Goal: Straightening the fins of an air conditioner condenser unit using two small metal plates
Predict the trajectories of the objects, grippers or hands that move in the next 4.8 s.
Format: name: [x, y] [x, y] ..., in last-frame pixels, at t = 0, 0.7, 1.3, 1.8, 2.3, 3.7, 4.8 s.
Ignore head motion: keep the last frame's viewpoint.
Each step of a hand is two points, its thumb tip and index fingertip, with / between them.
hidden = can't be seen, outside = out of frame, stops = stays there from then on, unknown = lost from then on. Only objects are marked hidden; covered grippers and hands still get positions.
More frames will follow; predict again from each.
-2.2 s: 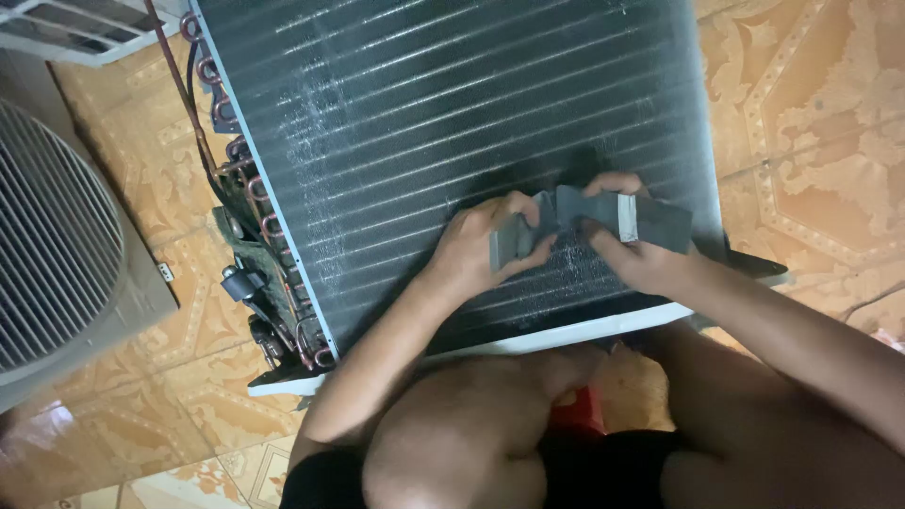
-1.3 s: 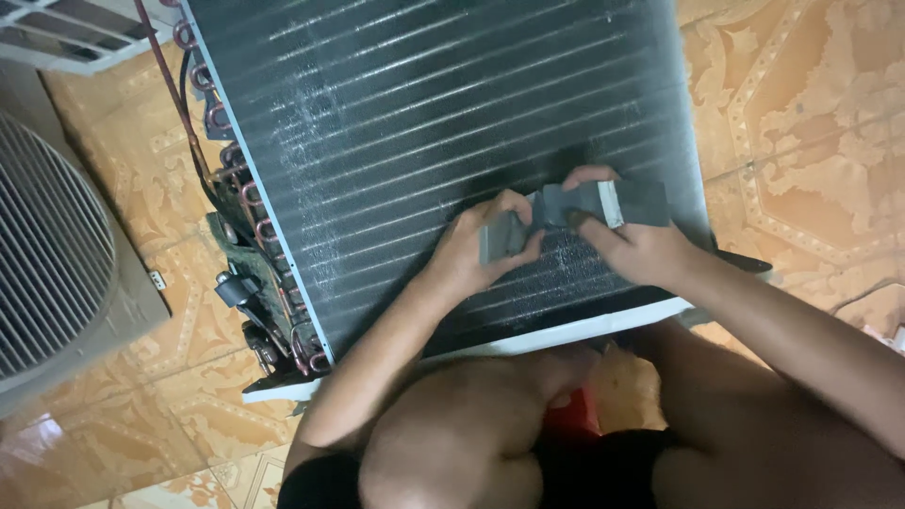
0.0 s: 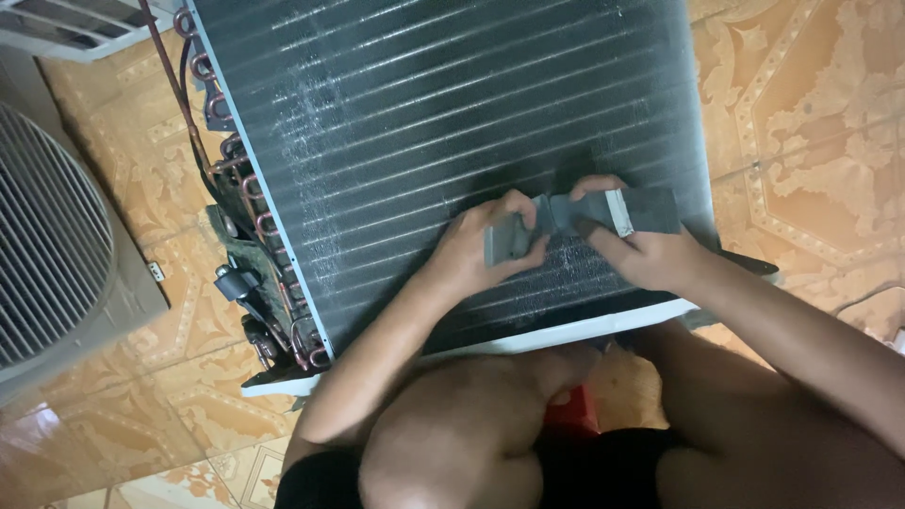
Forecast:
gray metal plate with white band: [614, 212] [637, 211] [620, 230] [616, 226] [609, 225] [610, 226] [630, 206]
left hand: [547, 251]/[528, 229] [547, 248]/[526, 225] [547, 261]/[533, 238] [545, 260]/[530, 235] [548, 261]/[533, 236] [545, 243]/[531, 226] [539, 234]/[522, 220]
right hand: [578, 219]/[570, 202] [596, 221]/[587, 198] [580, 241]/[574, 209] [585, 246]/[574, 215] [581, 244]/[570, 210] [569, 217]/[568, 200] [574, 212]/[575, 189]

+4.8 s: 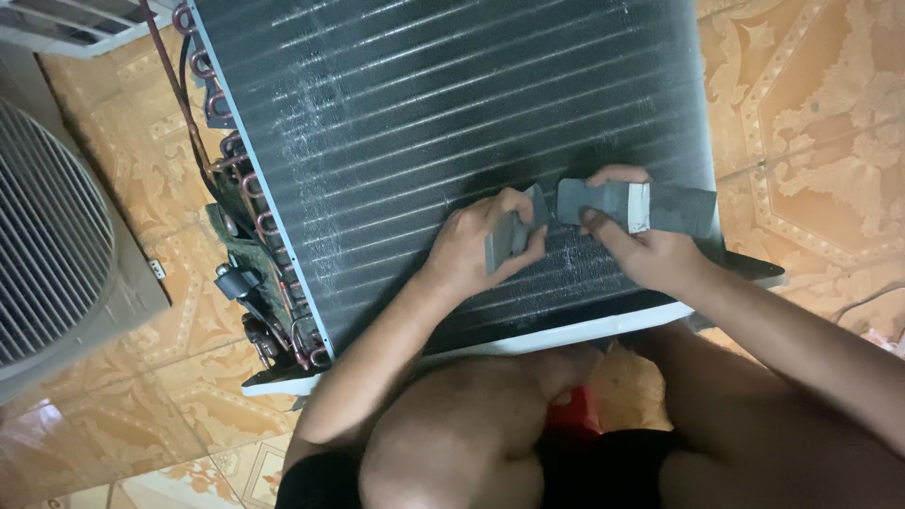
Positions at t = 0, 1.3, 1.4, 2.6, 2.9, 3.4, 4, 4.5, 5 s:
gray metal plate: [512, 235] [516, 238] [515, 238] [526, 258] [524, 258] [524, 260] [524, 257] [515, 243] [517, 241]
gray metal plate with white band: [635, 206] [621, 225] [619, 224] [640, 245] [631, 247] [633, 243] [628, 246] [656, 227] [651, 226]
left hand: [543, 234]/[525, 220] [544, 238]/[529, 219] [545, 241]/[529, 221] [557, 277]/[544, 250] [555, 280]/[544, 249] [555, 278]/[542, 252] [555, 271]/[539, 248] [549, 254]/[528, 232] [545, 242]/[531, 226]
right hand: [578, 212]/[579, 188] [583, 210]/[583, 192] [579, 218]/[576, 194] [602, 253]/[601, 222] [594, 257]/[602, 227] [592, 248]/[598, 220] [588, 254]/[595, 223] [614, 223]/[627, 204] [612, 220]/[617, 200]

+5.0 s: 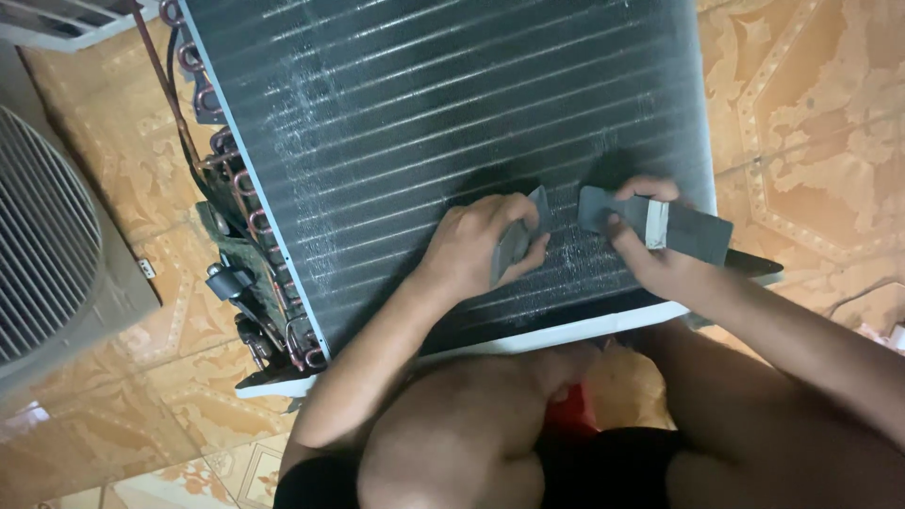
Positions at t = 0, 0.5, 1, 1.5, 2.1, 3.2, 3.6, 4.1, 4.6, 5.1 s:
gray metal plate: [518, 239] [534, 244] [537, 260] [535, 268] [532, 268] [498, 242] [504, 236] [514, 245] stops
gray metal plate with white band: [653, 223] [654, 222] [645, 241] [642, 243] [628, 251] [681, 217] [618, 229] [611, 226] [607, 224] [634, 216]
left hand: [546, 240]/[532, 225] [564, 262]/[554, 235] [561, 288]/[556, 249] [552, 298]/[553, 254] [555, 296]/[549, 255] [537, 248]/[509, 231] [532, 237]/[516, 220] [535, 250]/[525, 227] [534, 253]/[526, 225] [548, 251]/[526, 225]
right hand: [614, 217]/[618, 198] [617, 217]/[616, 200] [610, 243]/[610, 220] [603, 244]/[605, 224] [596, 252]/[591, 218] [634, 214]/[640, 189] [585, 220]/[571, 190] [573, 220]/[561, 184] [578, 220]/[565, 182] [602, 216]/[600, 188]

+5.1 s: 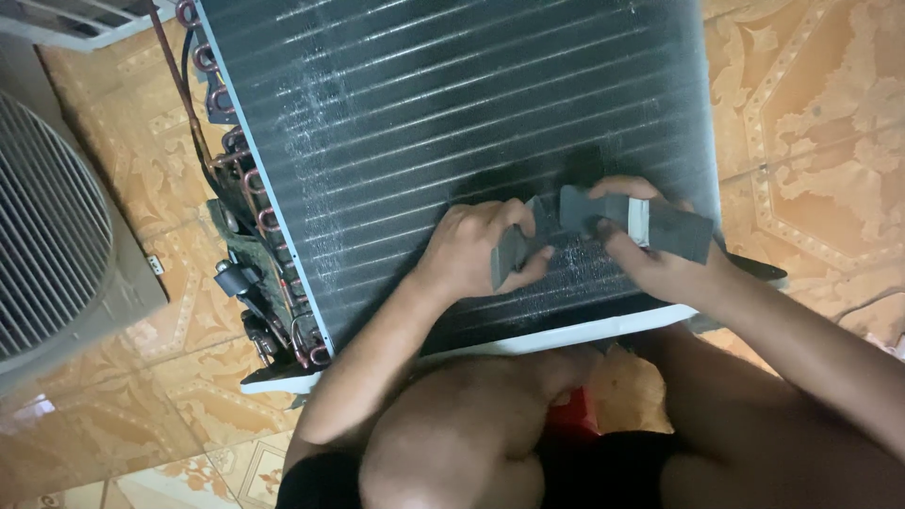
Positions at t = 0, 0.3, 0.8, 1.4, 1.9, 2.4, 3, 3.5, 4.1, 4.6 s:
gray metal plate with white band: [635, 221] [622, 227] [624, 234] [628, 226] [628, 224] [624, 223] [628, 225] [628, 224] [608, 239] [598, 242]
left hand: [549, 253]/[528, 227] [537, 257]/[527, 234] [545, 252]/[530, 235] [540, 249]/[524, 229] [538, 251]/[522, 232] [539, 253]/[525, 232] [531, 248]/[519, 226] [532, 253]/[521, 231] [538, 268]/[523, 247] [545, 274]/[529, 249]
right hand: [603, 219]/[601, 193] [598, 231]/[585, 209] [597, 235]/[585, 207] [589, 233]/[578, 206] [589, 229]/[576, 204] [577, 222]/[575, 210] [584, 229]/[566, 206] [584, 229]/[564, 207] [577, 240]/[563, 221] [575, 245]/[559, 216]

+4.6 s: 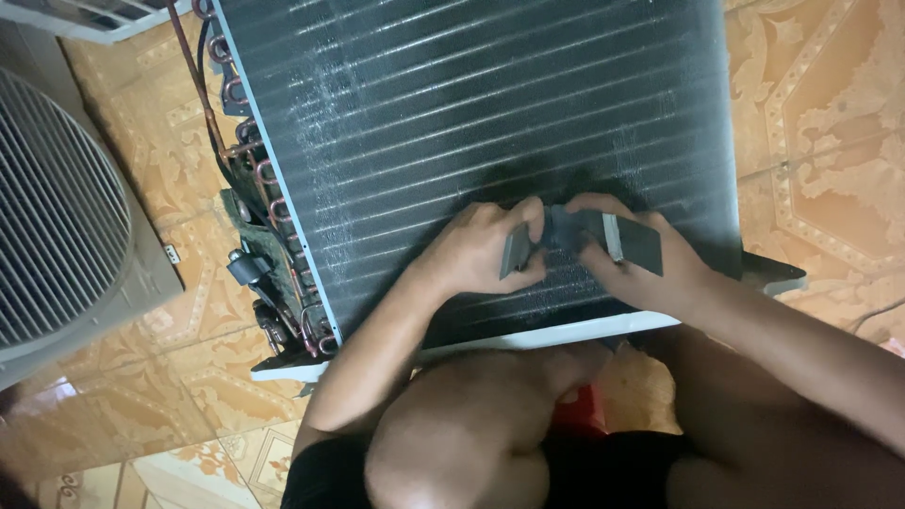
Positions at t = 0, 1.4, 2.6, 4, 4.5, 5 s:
gray metal plate with white band: [608, 236] [621, 230] [607, 230] [628, 222] [616, 226] [605, 229]
right hand: [584, 240]/[569, 209] [579, 230]/[578, 203] [571, 220]/[568, 217] [591, 229]/[579, 207] [581, 231]/[572, 215] [578, 225]/[567, 208]

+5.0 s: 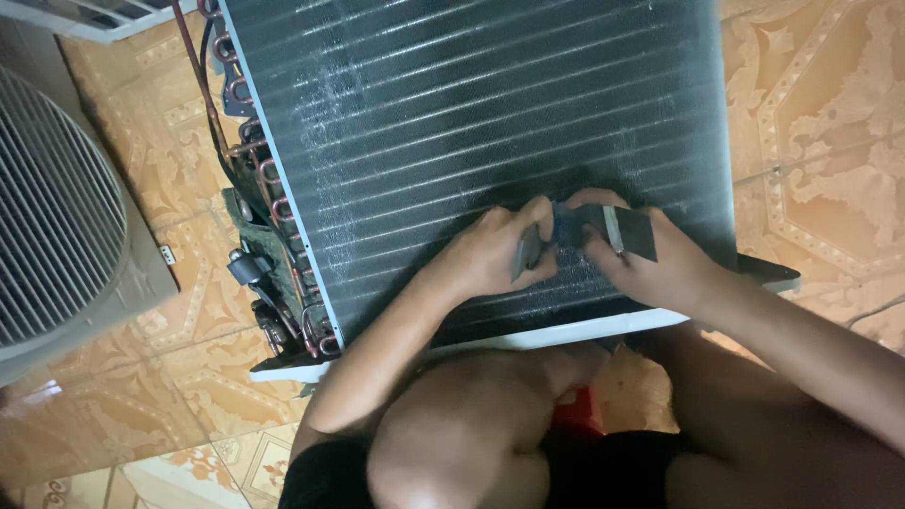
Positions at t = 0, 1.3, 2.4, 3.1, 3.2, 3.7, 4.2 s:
gray metal plate with white band: [608, 229] [622, 227] [621, 226] [620, 222] [622, 223] [627, 219] [620, 227]

